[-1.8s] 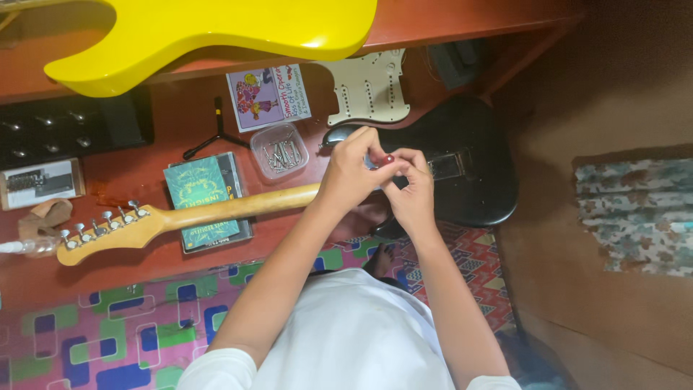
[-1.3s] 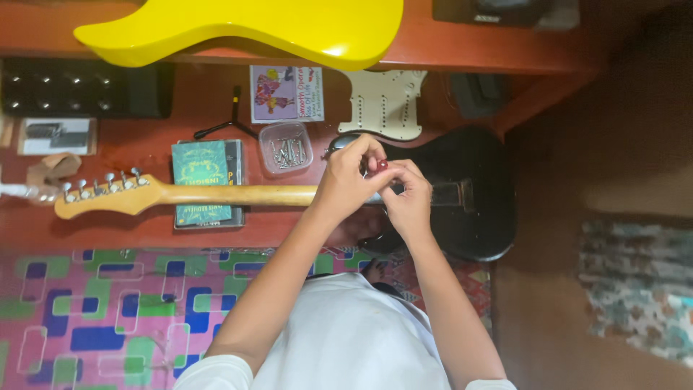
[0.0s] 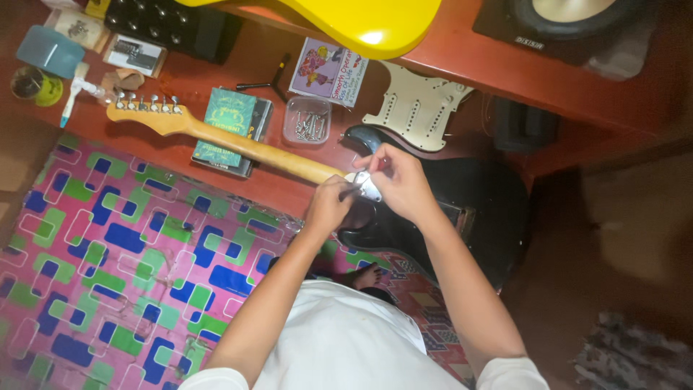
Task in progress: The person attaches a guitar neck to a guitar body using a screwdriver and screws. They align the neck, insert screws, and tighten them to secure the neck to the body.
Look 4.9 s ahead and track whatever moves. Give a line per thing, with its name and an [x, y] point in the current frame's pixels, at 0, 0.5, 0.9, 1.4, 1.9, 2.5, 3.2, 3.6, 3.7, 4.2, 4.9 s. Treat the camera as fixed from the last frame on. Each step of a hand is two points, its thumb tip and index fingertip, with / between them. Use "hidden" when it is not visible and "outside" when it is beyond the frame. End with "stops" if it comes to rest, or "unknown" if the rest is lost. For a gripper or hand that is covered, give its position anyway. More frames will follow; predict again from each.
red-handled screwdriver: [377, 169] [370, 172] [358, 177] [355, 175] [346, 172] [347, 165] [357, 162] [352, 159] [352, 160] [338, 162] [190, 114]
silver neck screw: [355, 188] [357, 189] [357, 188] [357, 186] [352, 187] [346, 187] hidden hidden hidden hidden [313, 123]
left hand: [356, 194]/[358, 187] [356, 195]/[358, 189] [357, 194]/[359, 188] [358, 194]/[359, 188] [355, 196]/[357, 190] [354, 195]/[359, 183] [364, 169]/[356, 146] [361, 165]/[366, 149] [360, 165]/[359, 154] [360, 161]/[332, 159] [205, 109]/[191, 114]
right hand: [370, 177]/[368, 173] [379, 161]/[383, 165] [377, 177]/[369, 177] [376, 163]/[377, 173] [353, 167]/[371, 161] [351, 173]/[344, 163] [357, 178]/[363, 158] [359, 180]/[380, 133] [359, 181]/[388, 130] [354, 191]/[350, 186] [312, 121]/[315, 120]

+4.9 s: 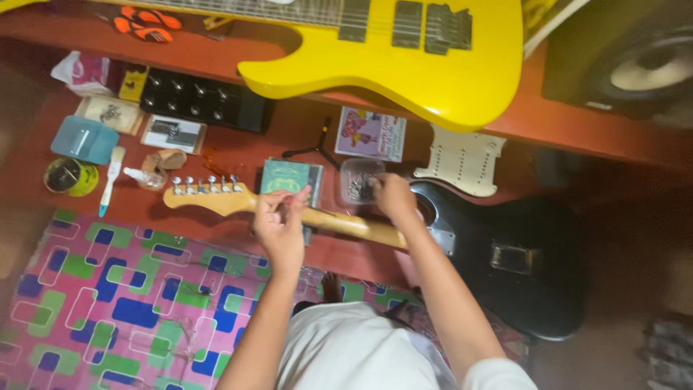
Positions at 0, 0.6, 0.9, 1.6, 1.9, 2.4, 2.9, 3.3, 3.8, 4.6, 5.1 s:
red-handled screwdriver: [290, 200] [492, 219] [483, 224] [481, 223] [472, 220] [460, 227] [460, 223] [463, 220] [461, 215] [455, 214] [461, 206]
left hand: [305, 194]/[290, 200] [432, 248]/[434, 200] [440, 253]/[437, 224] [436, 253]/[437, 224] [435, 253]/[436, 224] [439, 233]/[450, 206] [470, 226]/[477, 220] [473, 220]/[475, 212] [463, 218]/[472, 208] [465, 217]/[461, 208] [475, 209]/[476, 201]
right hand: [374, 182]/[374, 180] [487, 213]/[473, 219] [478, 218]/[467, 227] [477, 217]/[466, 227] [467, 214]/[460, 223] [455, 225]/[451, 231] [455, 231]/[454, 217] [461, 225]/[463, 224] [457, 220]/[459, 214] [461, 219]/[451, 213] [460, 213]/[455, 214]

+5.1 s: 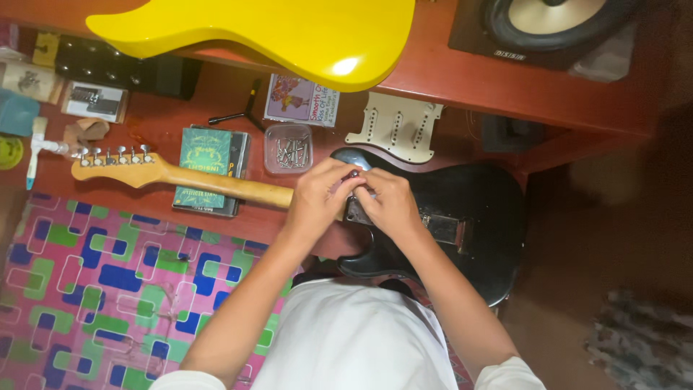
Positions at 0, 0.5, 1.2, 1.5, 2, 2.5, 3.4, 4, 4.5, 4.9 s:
red-handled screwdriver: [353, 177] [329, 182] [338, 177] [334, 171] [349, 186] [351, 184] [354, 185] [358, 188] [352, 181] [361, 190]
left hand: [362, 180]/[364, 171] [344, 178]/[334, 174] [349, 179]/[343, 170] [348, 175]/[336, 168] [340, 193]/[347, 186] [339, 191]/[332, 187] [342, 185]/[329, 183] [350, 173]/[344, 170] [340, 170]/[330, 169] [356, 172]/[345, 176]
right hand: [358, 184]/[353, 185] [333, 187]/[324, 174] [344, 181]/[341, 177] [347, 181]/[341, 171] [350, 193]/[352, 195] [350, 204]/[343, 204] [353, 201]/[345, 200] [356, 198]/[354, 202] stops

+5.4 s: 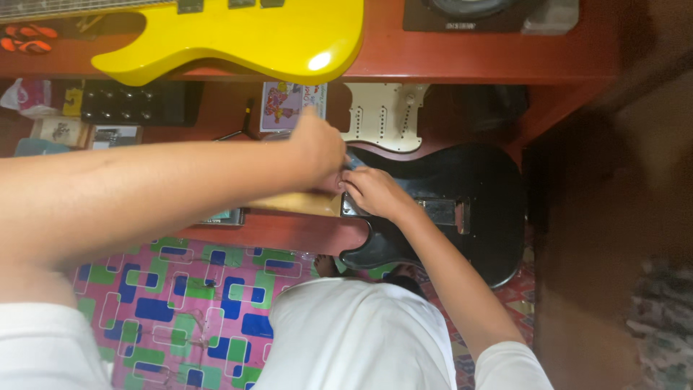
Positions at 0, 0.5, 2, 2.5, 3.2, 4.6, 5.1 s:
left hand: [340, 164]/[326, 160] [321, 159]/[317, 168] [339, 161]/[330, 152] [356, 159]/[336, 154] [332, 168]/[327, 173] [332, 158]/[313, 157] [328, 162]/[312, 158]

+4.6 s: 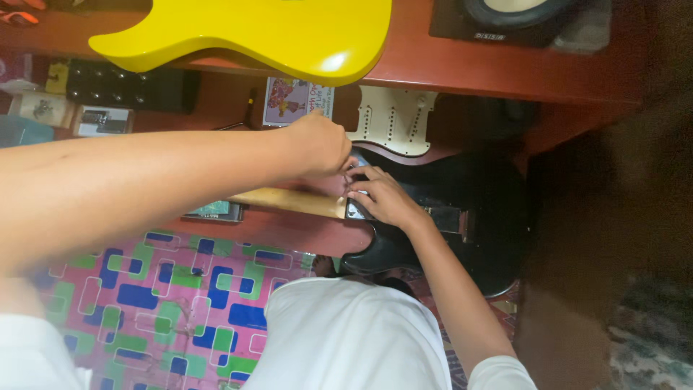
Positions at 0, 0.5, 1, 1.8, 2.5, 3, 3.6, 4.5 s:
red-handled screwdriver: [348, 173] [347, 170] [348, 170] [367, 173] [351, 167] [358, 141] [358, 146] [361, 153]
left hand: [350, 160]/[328, 158] [344, 164]/[327, 158] [345, 159]/[330, 163] [356, 209]/[362, 191] [355, 203]/[349, 198] [353, 204]/[353, 192] [362, 146]/[371, 121] [360, 151]/[374, 133]
right hand: [349, 197]/[349, 196] [348, 195]/[349, 196] [347, 196]/[345, 196] [405, 206]/[394, 212] [381, 204]/[370, 209] [360, 191]/[352, 192] [347, 187]/[347, 191] [350, 192]/[344, 193]

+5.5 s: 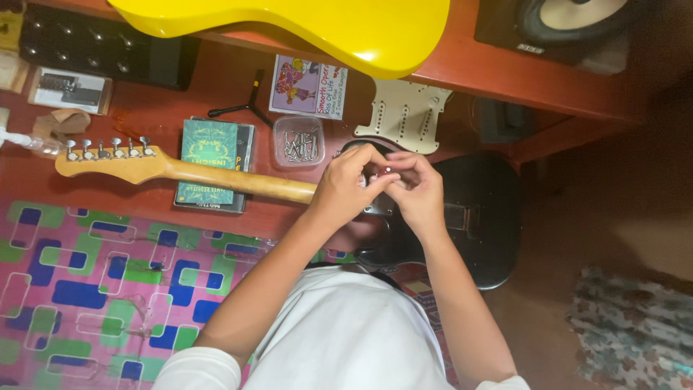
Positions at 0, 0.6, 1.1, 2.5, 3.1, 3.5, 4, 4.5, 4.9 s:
red-handled screwdriver: [384, 172] [394, 172] [372, 169] [383, 171] [382, 160] [395, 168] [377, 163] [384, 168] [367, 169]
left hand: [392, 178]/[387, 165] [394, 171]/[403, 156] [388, 169]/[390, 158] [386, 178]/[391, 164] [386, 167]/[391, 151] [404, 175]/[406, 156] [397, 161]/[383, 156] [400, 173]/[392, 152] [396, 161]/[360, 162]
right hand: [381, 180]/[392, 166] [384, 178]/[394, 166] [371, 168]/[399, 144] [381, 178]/[396, 164] [382, 172]/[386, 156] [395, 174]/[400, 152] [372, 179]/[381, 160] [375, 177]/[384, 169] [371, 202]/[377, 186]

